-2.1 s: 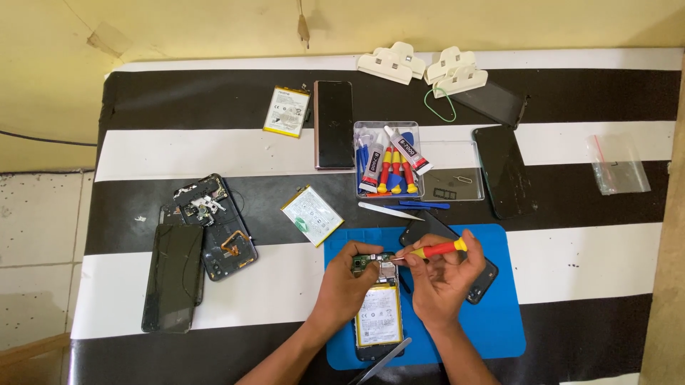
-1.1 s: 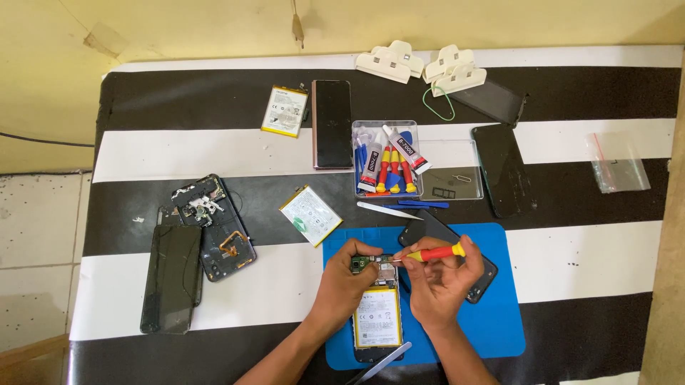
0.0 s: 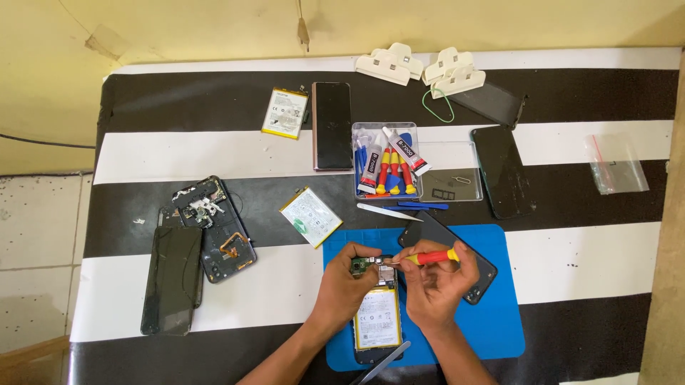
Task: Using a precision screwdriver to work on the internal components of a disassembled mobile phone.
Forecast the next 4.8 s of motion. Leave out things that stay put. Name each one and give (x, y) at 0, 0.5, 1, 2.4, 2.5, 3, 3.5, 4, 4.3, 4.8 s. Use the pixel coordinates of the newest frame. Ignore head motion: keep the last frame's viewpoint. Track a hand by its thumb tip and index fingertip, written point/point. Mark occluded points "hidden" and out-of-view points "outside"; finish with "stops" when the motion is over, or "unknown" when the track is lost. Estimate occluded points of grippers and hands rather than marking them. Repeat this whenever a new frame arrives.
red and yellow precision screwdriver: (429, 258) (401, 277) (404, 266) (395, 258) (397, 258) (405, 259) (407, 257) (405, 257) (407, 250) (410, 253)
left hand: (379, 268)/(377, 260) (383, 267)/(378, 256) (380, 272)/(377, 248) (381, 274)/(373, 241) stops
right hand: (406, 262)/(451, 244) (391, 281)/(398, 273) (395, 277)/(417, 259) (404, 262)/(395, 246) (382, 281)/(377, 262) (394, 265)/(410, 249) (403, 266)/(412, 244) (382, 269)/(395, 262) (386, 258)/(393, 256) (398, 269)/(430, 249)

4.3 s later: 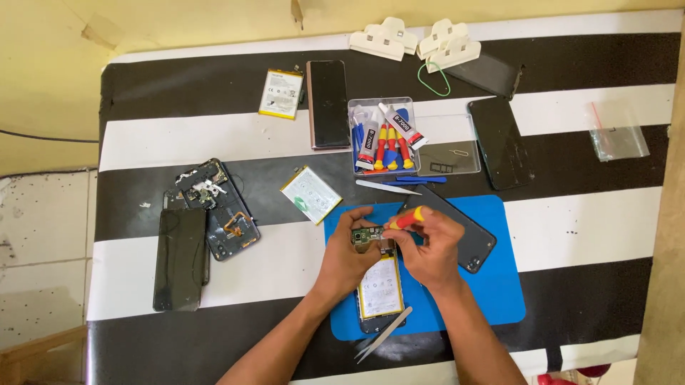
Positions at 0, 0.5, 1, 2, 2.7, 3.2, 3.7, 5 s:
red and yellow precision screwdriver: (406, 220) (407, 221) (407, 227) (403, 225) (405, 224) (406, 234) (414, 218) (436, 213)
right hand: (385, 229)/(392, 227) (396, 237)/(425, 215) (397, 237)/(420, 219) (402, 238)/(418, 217) (392, 234)/(415, 220) (384, 239)/(414, 229) (398, 228)/(429, 212) (417, 218)/(459, 205)

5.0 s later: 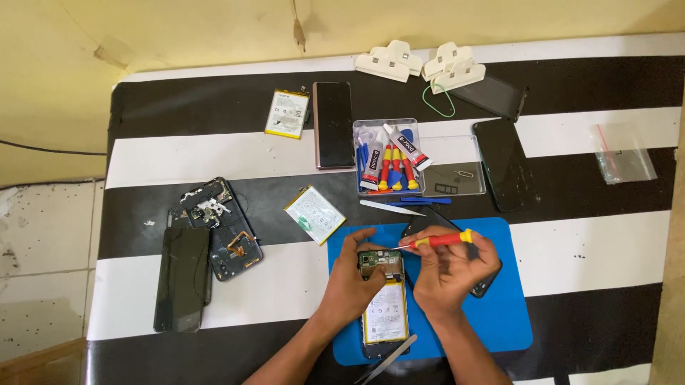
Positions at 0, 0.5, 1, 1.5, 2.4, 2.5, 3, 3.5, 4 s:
red and yellow precision screwdriver: (441, 240) (425, 243) (417, 246) (408, 253) (410, 251) (405, 255) (444, 240) (457, 231) (425, 295)
opened phone with exposed battery and circuit board: (383, 304) (383, 304) (383, 304) (384, 307) (385, 307) (385, 307) (385, 302) (368, 275) (364, 271)
left hand: (385, 268)/(374, 234) (386, 272)/(375, 234) (385, 272)/(373, 232) (385, 273)/(373, 231) (386, 276)/(378, 236) (387, 275)/(377, 236) (385, 269)/(376, 231) (356, 244)/(351, 224) (349, 241)/(337, 216)
right hand: (422, 243)/(465, 232) (406, 246)/(444, 241) (400, 250)/(434, 246) (400, 254)/(425, 255) (402, 252)/(429, 252) (394, 251)/(391, 260) (431, 241)/(468, 234) (443, 241)/(454, 214) (403, 298)/(413, 302)

